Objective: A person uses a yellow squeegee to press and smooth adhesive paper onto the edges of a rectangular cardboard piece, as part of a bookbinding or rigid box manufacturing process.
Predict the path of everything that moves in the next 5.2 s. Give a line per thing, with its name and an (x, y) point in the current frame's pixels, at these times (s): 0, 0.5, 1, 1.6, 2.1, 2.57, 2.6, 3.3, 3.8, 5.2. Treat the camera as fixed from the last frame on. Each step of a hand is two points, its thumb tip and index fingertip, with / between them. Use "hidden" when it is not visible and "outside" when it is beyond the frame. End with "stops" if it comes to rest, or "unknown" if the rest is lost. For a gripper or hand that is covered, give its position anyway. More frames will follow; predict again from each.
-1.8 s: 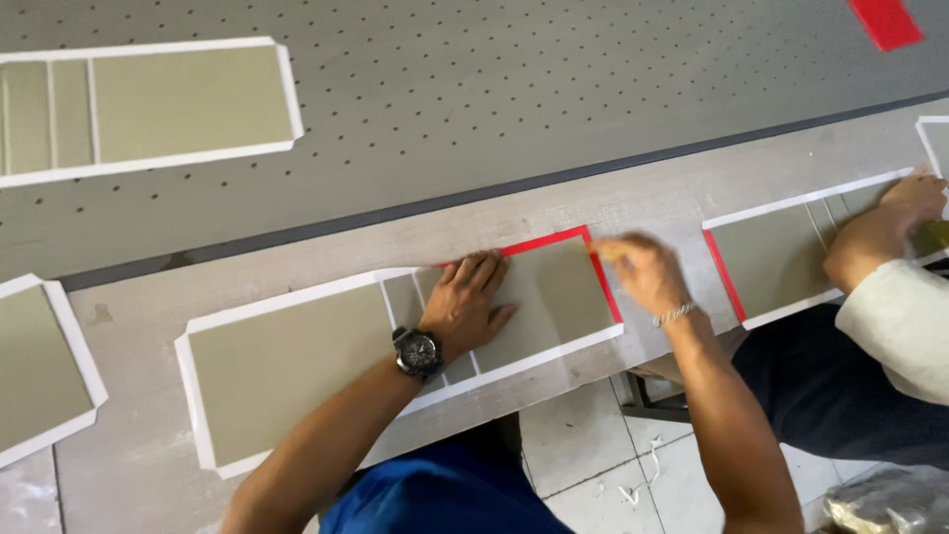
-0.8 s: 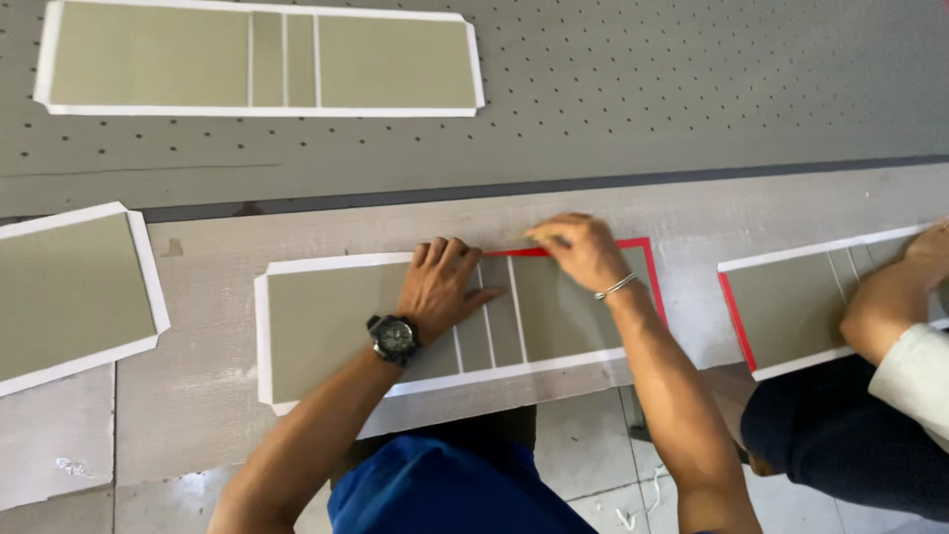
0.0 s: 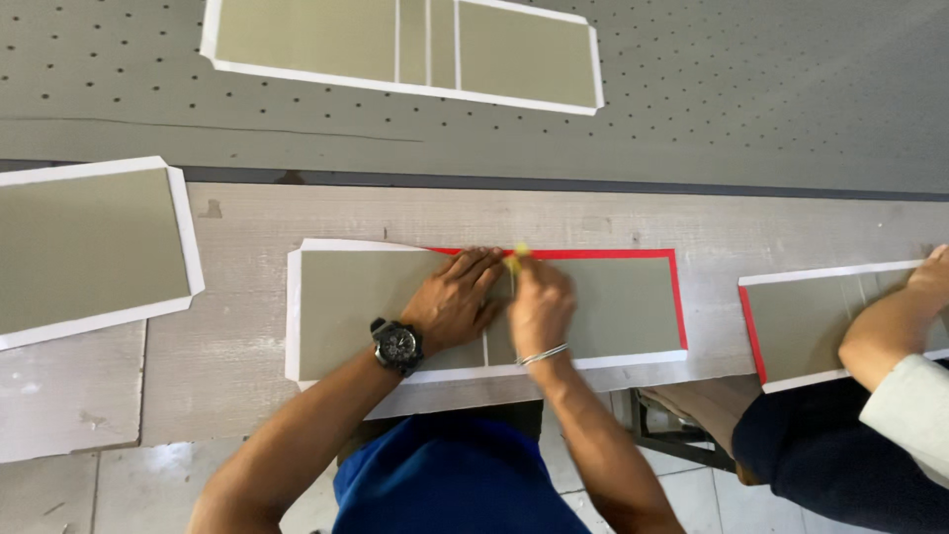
yellow squeegee: (516, 258) (603, 246) (536, 286) (483, 252) (456, 233) (443, 251) (447, 245) (747, 259) (766, 314) (729, 278)
cardboard cover with red paper: (486, 311) (531, 297) (563, 299) (559, 290) (558, 294) (562, 296) (563, 297) (552, 306) (495, 222) (515, 333)
left hand: (499, 315)/(502, 275) (478, 306)/(451, 251) (509, 299)/(487, 256) (478, 314)/(474, 266) (416, 301)/(399, 250) (409, 299)/(405, 261) (408, 298)/(405, 262) (601, 316)/(596, 238) (453, 288)/(466, 281) (665, 270)/(674, 263)
right hand: (532, 283)/(529, 270) (598, 256)/(598, 246) (542, 293)/(519, 285) (502, 275)/(492, 258) (464, 248)/(450, 242) (440, 271)/(439, 262) (442, 264)/(442, 254) (746, 256)/(746, 266) (762, 312)/(763, 309) (717, 281)/(724, 281)

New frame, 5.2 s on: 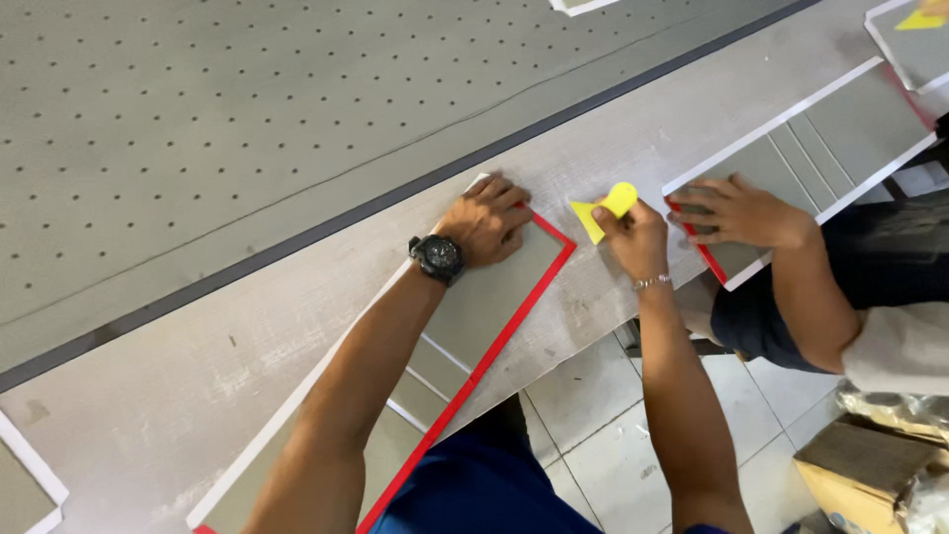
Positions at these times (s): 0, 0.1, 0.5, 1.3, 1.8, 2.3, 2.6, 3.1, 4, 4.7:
yellow squeegee: (603, 211) (579, 211) (523, 294) (587, 305) (513, 214) (571, 226) (446, 277) (493, 253) (483, 221) (331, 326)
cardboard cover with red paper: (403, 378) (400, 385) (355, 400) (322, 406) (341, 372) (332, 369) (320, 376) (322, 377) (356, 358) (334, 371)
left hand: (528, 239)/(534, 228) (522, 235)/(534, 224) (506, 243)/(516, 239) (454, 324)/(402, 278) (479, 309)/(455, 271) (458, 340)/(445, 291) (456, 340)/(439, 305) (397, 352)/(352, 293) (415, 349)/(381, 301) (322, 350)/(293, 323)
right hand: (592, 220)/(602, 215) (565, 223)/(575, 216) (533, 305)/(525, 296) (584, 312)/(582, 309) (519, 247)/(518, 231) (565, 250)/(559, 235) (470, 301)/(459, 288) (487, 274)/(484, 271) (491, 247)/(484, 239) (356, 332)/(331, 338)

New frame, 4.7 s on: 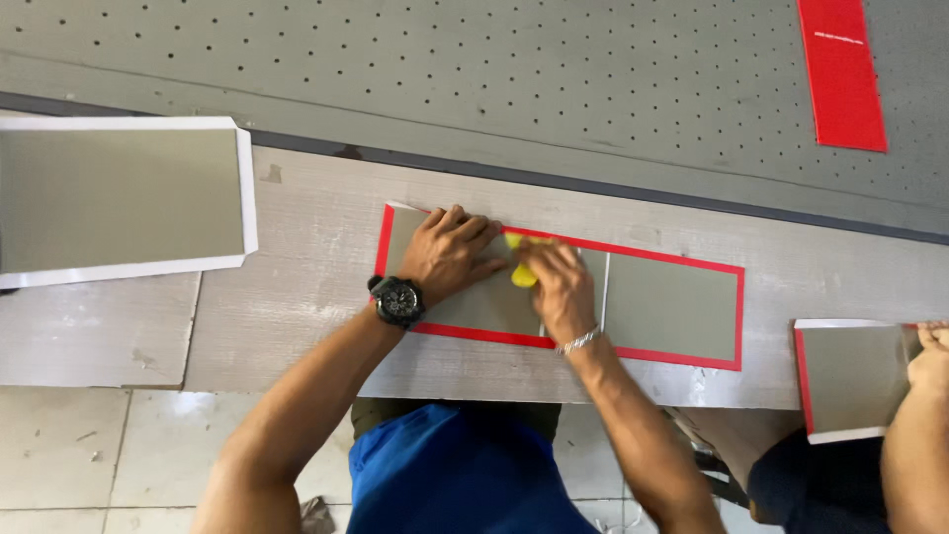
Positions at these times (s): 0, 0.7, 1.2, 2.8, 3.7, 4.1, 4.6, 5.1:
yellow squeegee: (522, 260) (473, 238) (422, 268) (911, 163) (523, 180) (586, 229) (721, 351) (663, 339)
cardboard cover with red paper: (564, 291) (512, 288) (522, 302) (788, 33) outside stops
cardboard cover with red paper: (96, 200) (96, 200) (96, 200) (1, 199) (20, 181) (250, 209) (504, 294) (498, 290)
left hand: (510, 273)/(501, 237) (468, 272)/(472, 249) (405, 252)/(414, 235) (100, 145)/(52, 98) (217, 105)/(194, 117) (467, 123)/(438, 141) (693, 266)/(677, 243) (693, 320)/(700, 332)
right hand: (536, 276)/(517, 268) (489, 258)/(483, 247) (441, 276)/(421, 269) (847, 326)/(852, 331) (522, 187)/(528, 190) (581, 238)/(592, 238) (694, 356)/(698, 346) (657, 357)/(666, 344)

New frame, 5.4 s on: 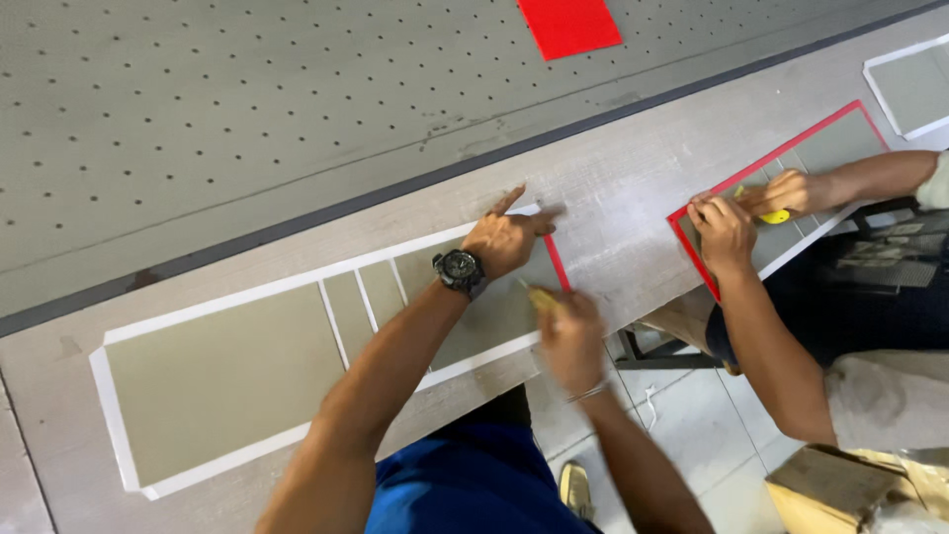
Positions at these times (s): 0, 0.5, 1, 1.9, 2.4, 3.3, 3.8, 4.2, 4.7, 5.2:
yellow squeegee: (543, 298) (585, 287) (554, 208) (536, 232) (466, 255) (523, 234) (433, 252) (384, 264) (516, 185) (354, 256)
cardboard cover with red paper: (344, 338) (356, 349) (360, 355) (364, 348) (366, 344) (409, 310) (419, 308) (420, 311) (417, 311) (412, 315)
left hand: (537, 242)/(571, 228) (534, 222)/(545, 220) (500, 267)/(451, 213) (493, 310)/(468, 255) (466, 304)/(452, 273) (460, 301)/(436, 255) (432, 296)/(419, 266) (388, 320)/(354, 284) (365, 344)/(343, 305) (302, 374)/(249, 330)
right hand: (545, 310)/(540, 290) (585, 290)/(574, 286) (549, 223)/(553, 212) (563, 247)/(545, 231) (470, 272)/(464, 263) (539, 249)/(532, 239) (449, 267)/(434, 261) (403, 267)/(382, 268) (511, 205)/(512, 194) (358, 276)/(346, 269)

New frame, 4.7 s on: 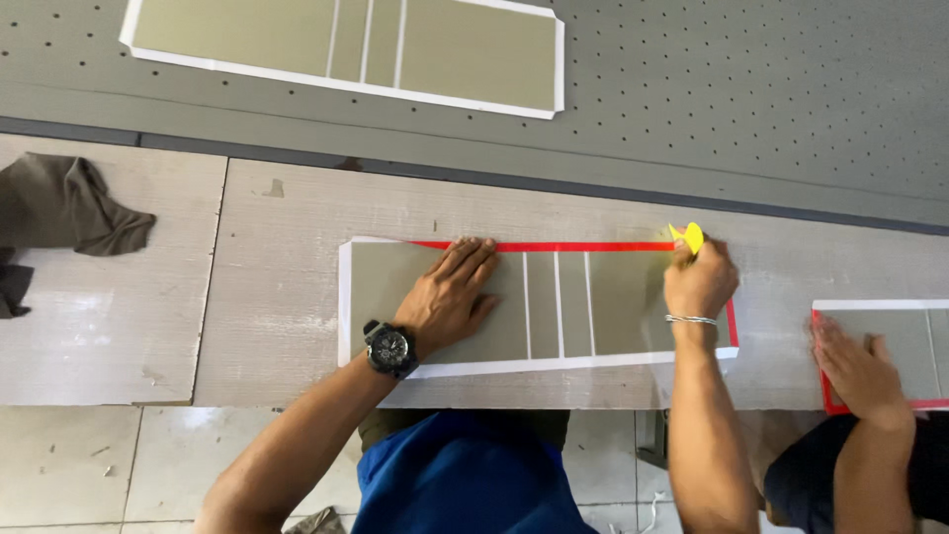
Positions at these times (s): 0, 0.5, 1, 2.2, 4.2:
yellow squeegee: (688, 236) (527, 231) (447, 290) (757, 224) (677, 277)
left hand: (498, 309)/(499, 267) (440, 307)/(423, 249) (406, 291)/(408, 263) (411, 217)/(393, 225) unknown
right hand: (673, 251)/(679, 242) (520, 249)/(515, 238) (457, 289)/(443, 290) (751, 227)/(757, 232) (675, 281)/(673, 264)

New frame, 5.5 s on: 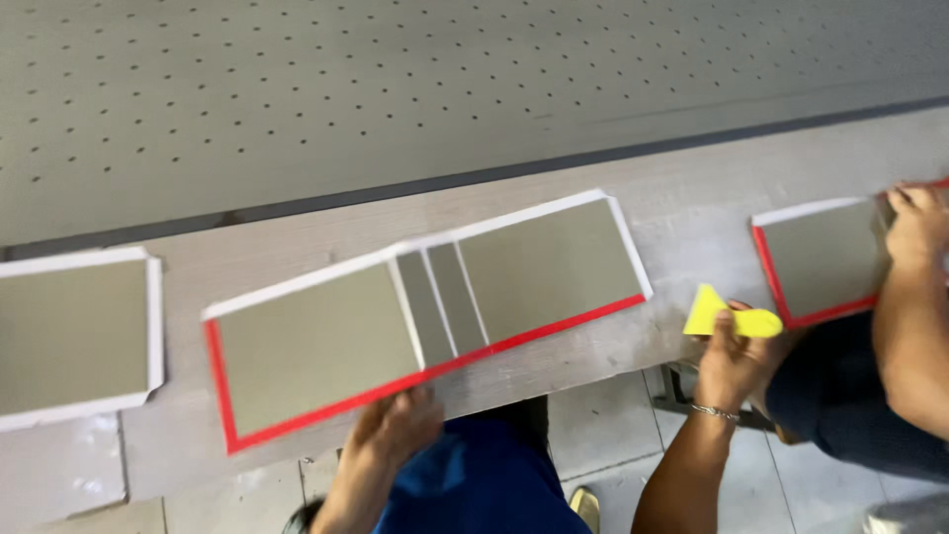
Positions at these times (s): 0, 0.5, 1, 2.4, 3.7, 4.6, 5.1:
yellow squeegee: (730, 317) (677, 329) (628, 276) (659, 194) (641, 226) (546, 228) (574, 255)
cardboard cover with red paper: (433, 311) (426, 337) (423, 333) (422, 321) (427, 318) (443, 313) (459, 306)
left hand: (408, 412)/(423, 406) (596, 268)/(638, 230) (625, 262)/(644, 254) (559, 275)/(522, 207) (551, 312)/(538, 248) (506, 297)/(480, 253) (497, 316)/(485, 264)
right hand: (728, 322)/(735, 318) (673, 328)/(682, 332) (631, 286)/(639, 277) (648, 211)/(654, 198) (630, 239)/(621, 232) (545, 237)/(532, 234) (580, 263)/(572, 259)

